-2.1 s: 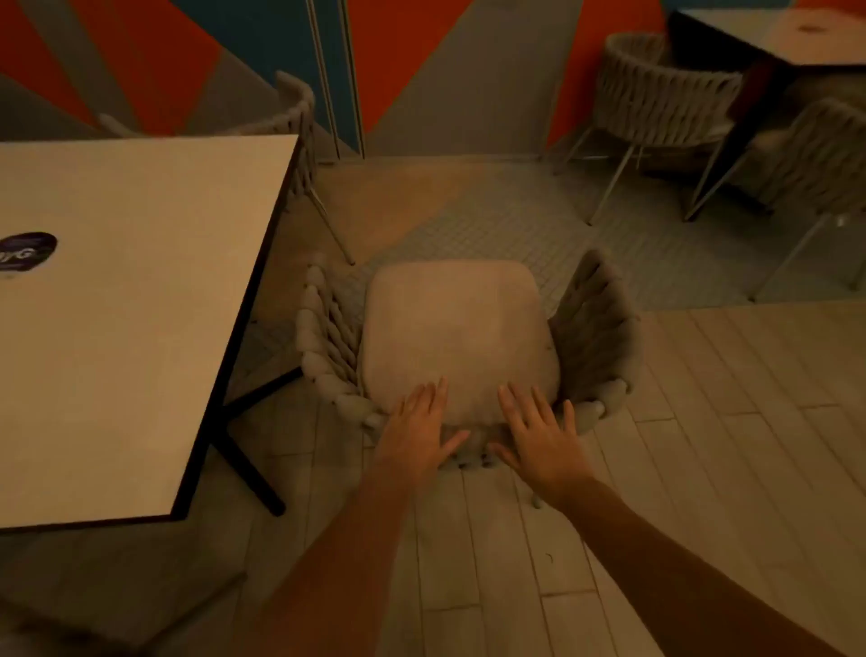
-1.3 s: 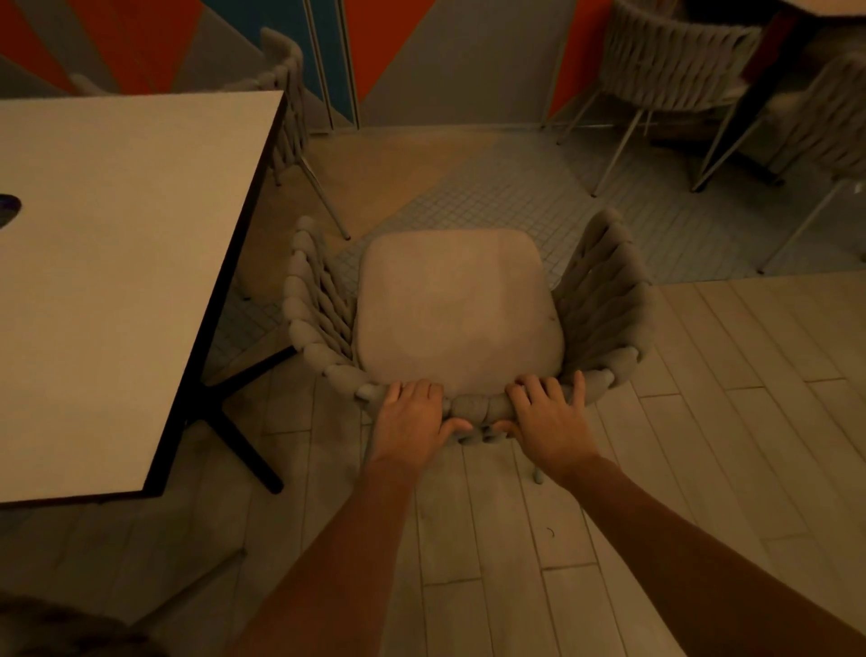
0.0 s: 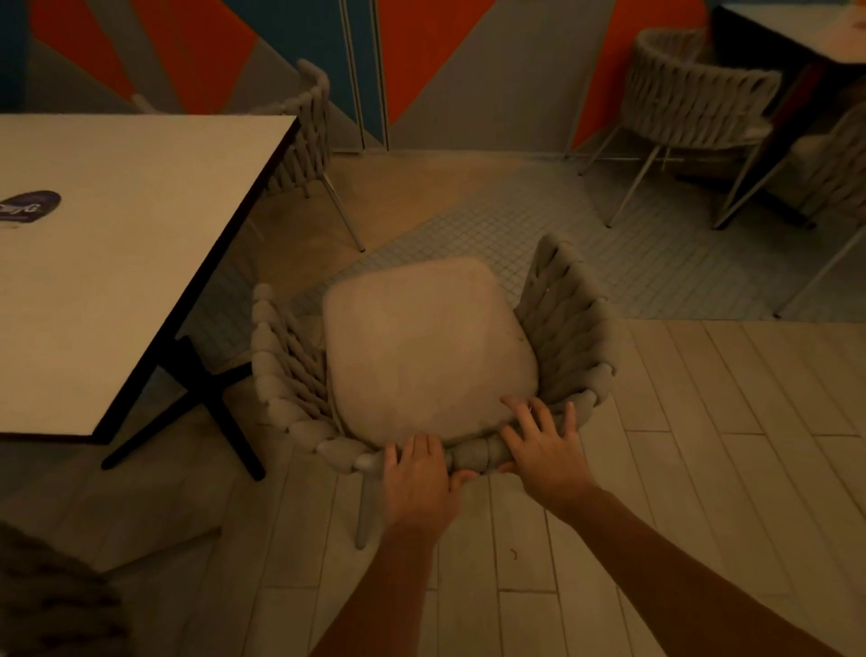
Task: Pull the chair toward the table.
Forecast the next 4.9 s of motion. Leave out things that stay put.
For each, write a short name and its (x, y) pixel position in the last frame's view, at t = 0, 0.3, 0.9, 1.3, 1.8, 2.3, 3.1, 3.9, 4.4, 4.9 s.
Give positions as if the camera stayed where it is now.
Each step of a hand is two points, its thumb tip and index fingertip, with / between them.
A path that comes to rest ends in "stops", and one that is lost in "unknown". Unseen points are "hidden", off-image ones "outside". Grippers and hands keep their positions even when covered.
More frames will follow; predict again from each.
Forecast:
gray woven armchair: (430, 366) (431, 368) (435, 349) (432, 339) (429, 341) (428, 346) (428, 346) (445, 339) (457, 335) (446, 333)
left hand: (471, 462)/(435, 441) (487, 461)/(446, 443) (518, 419)/(474, 403) (526, 396)/(484, 386) (536, 389)/(498, 375) (595, 328)/(553, 295) (604, 314)/(547, 295) (607, 328)/(571, 344) (633, 323)/(614, 328) (604, 284)/(575, 295)
right hand: (519, 503)/(522, 453) (534, 496)/(533, 451) (538, 416)/(531, 381) (546, 392)/(539, 361) (558, 387)/(548, 334) (596, 334)/(586, 278) (618, 314)/(588, 268) (606, 313)/(582, 297) (605, 292)/(578, 282) (582, 268)/(558, 264)

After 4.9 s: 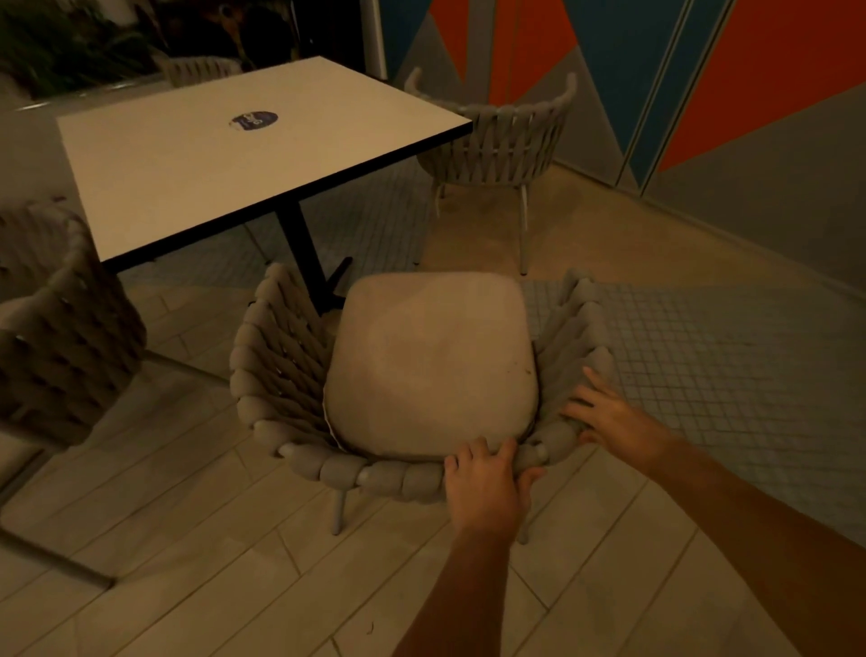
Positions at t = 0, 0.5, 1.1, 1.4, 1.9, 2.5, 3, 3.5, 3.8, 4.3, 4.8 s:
gray woven armchair: (426, 382) (428, 362) (438, 339) (442, 330) (452, 317) (463, 309) (463, 309) (454, 315) (446, 323) (417, 331) (399, 321)
left hand: (539, 465)/(508, 446) (553, 414)/(524, 408) (577, 361)/(550, 359) (584, 346)/(557, 344) (594, 322)/(563, 326) (543, 340)/(496, 305) (475, 381)/(426, 341) (471, 376)/(428, 361) (473, 387)/(433, 383) (464, 393)/(423, 395) (451, 368)/(412, 373)
right hand: (569, 430)/(552, 404) (578, 380)/(556, 358) (596, 334)/(573, 320) (601, 319)/(576, 306) (605, 294)/(580, 287) (557, 322)/(518, 286) (481, 393)/(462, 333) (479, 387)/(483, 353) (483, 400)/(488, 370) (478, 403)/(477, 374) (463, 376)/(462, 350)

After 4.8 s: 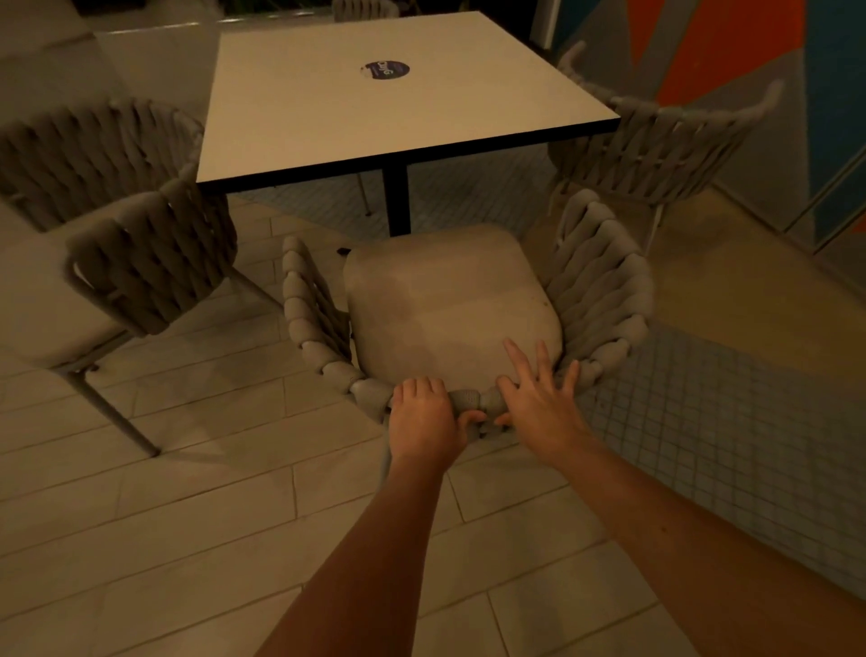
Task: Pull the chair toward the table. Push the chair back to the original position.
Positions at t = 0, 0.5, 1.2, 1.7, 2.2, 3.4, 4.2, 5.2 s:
gray woven armchair: (457, 321) (461, 319) (465, 312) (460, 315) (432, 313) stops
left hand: (481, 404)/(438, 392) (489, 396)/(449, 383) (523, 373)/(479, 361) (524, 372)/(482, 361) (594, 319)/(558, 271) (757, 98)/(738, 57) (722, 77)/(707, 52) (681, 116)/(661, 104)
right hand: (493, 417)/(504, 386) (502, 406)/(510, 375) (534, 380)/(535, 353) (537, 381)/(535, 348) (609, 318)/(616, 268) (798, 98)/(828, 53) (751, 85)/(760, 56) (690, 123)/(690, 123)

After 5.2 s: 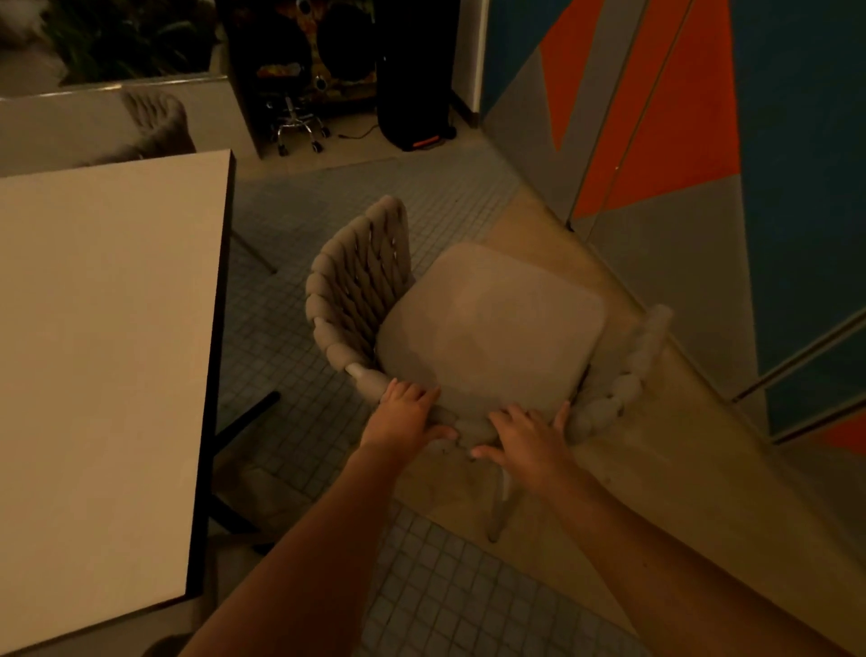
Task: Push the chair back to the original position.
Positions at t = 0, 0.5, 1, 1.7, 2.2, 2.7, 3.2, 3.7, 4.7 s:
gray woven armchair: (483, 345) (484, 344) (467, 357) (478, 383) (476, 393) (455, 387) (441, 381) (438, 383) (430, 388)
left hand: (455, 428)/(438, 379) (454, 429)/(448, 391) (484, 460)/(469, 419) (564, 512)/(535, 473) (616, 569)/(573, 534) (595, 523)/(559, 498) (594, 506)/(559, 480) (589, 462)/(554, 431) (656, 360)/(603, 318)
right hand: (469, 445)/(488, 418) (473, 446)/(488, 419) (507, 466)/(512, 436) (584, 500)/(574, 459) (623, 505)/(595, 461) (613, 465)/(579, 433) (602, 438)/(569, 412) (611, 445)/(581, 403) (665, 358)/(629, 304)

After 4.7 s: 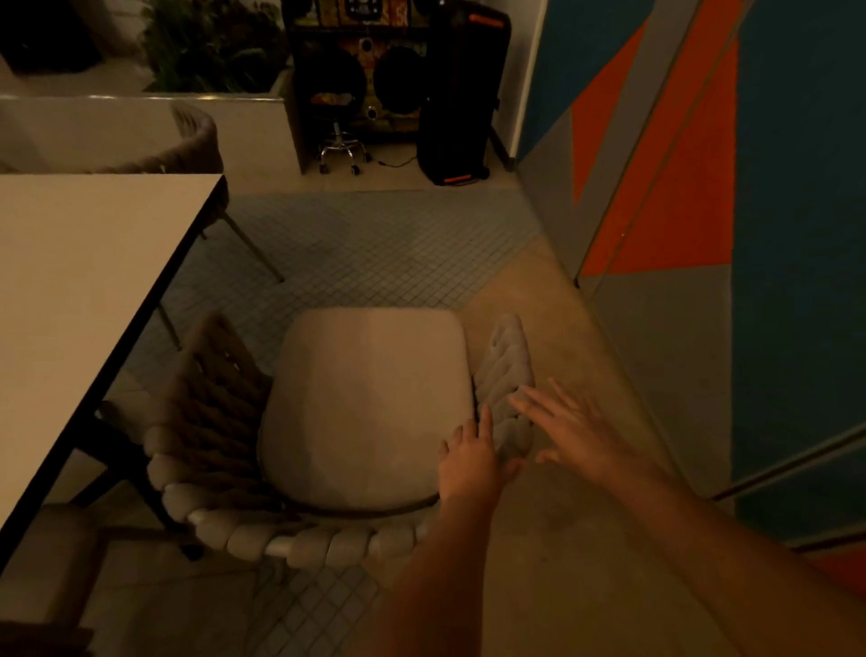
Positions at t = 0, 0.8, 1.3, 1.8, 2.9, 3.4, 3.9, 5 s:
gray woven armchair: (355, 427) (355, 427) (355, 427) (363, 414) (350, 394) (354, 387) (354, 387) (350, 399)
left hand: (520, 454)/(484, 399) (528, 447)/(471, 418) (522, 459)/(458, 441) (512, 436)/(476, 450) (485, 376)/(447, 385) (469, 398)/(419, 385) (360, 492)/(299, 447) (307, 508)/(281, 481)
right hand: (535, 454)/(510, 390) (542, 448)/(511, 402) (521, 424)/(496, 400) (511, 405)/(488, 389) (484, 349)/(458, 341) (473, 354)/(436, 338) (368, 465)/(349, 413) (336, 512)/(337, 478)

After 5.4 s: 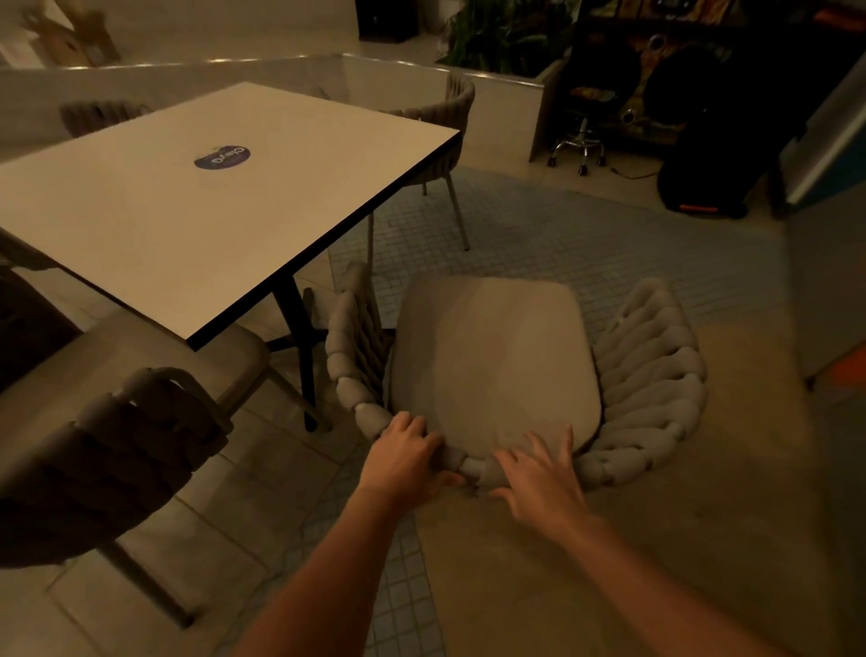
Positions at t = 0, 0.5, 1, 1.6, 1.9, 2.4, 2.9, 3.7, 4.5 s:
gray woven armchair: (498, 382) (535, 399) (530, 398) (504, 385) (501, 383) (502, 385) (502, 385) (502, 385) (516, 373)
left hand: (464, 476)/(436, 443) (567, 530)/(527, 492) (596, 531)/(548, 496) (605, 495)/(553, 471) (606, 488)/(556, 463) (667, 459)/(605, 408) (680, 413)/(613, 352) (668, 437)/(595, 382) (676, 416)/(592, 387)
right hand: (484, 484)/(490, 444) (591, 523)/(578, 481) (615, 519)/(592, 478) (626, 476)/(592, 444) (620, 470)/(595, 437) (687, 452)/(660, 390) (692, 389)/(673, 324) (697, 419)/(646, 368) (759, 412)/(710, 382)

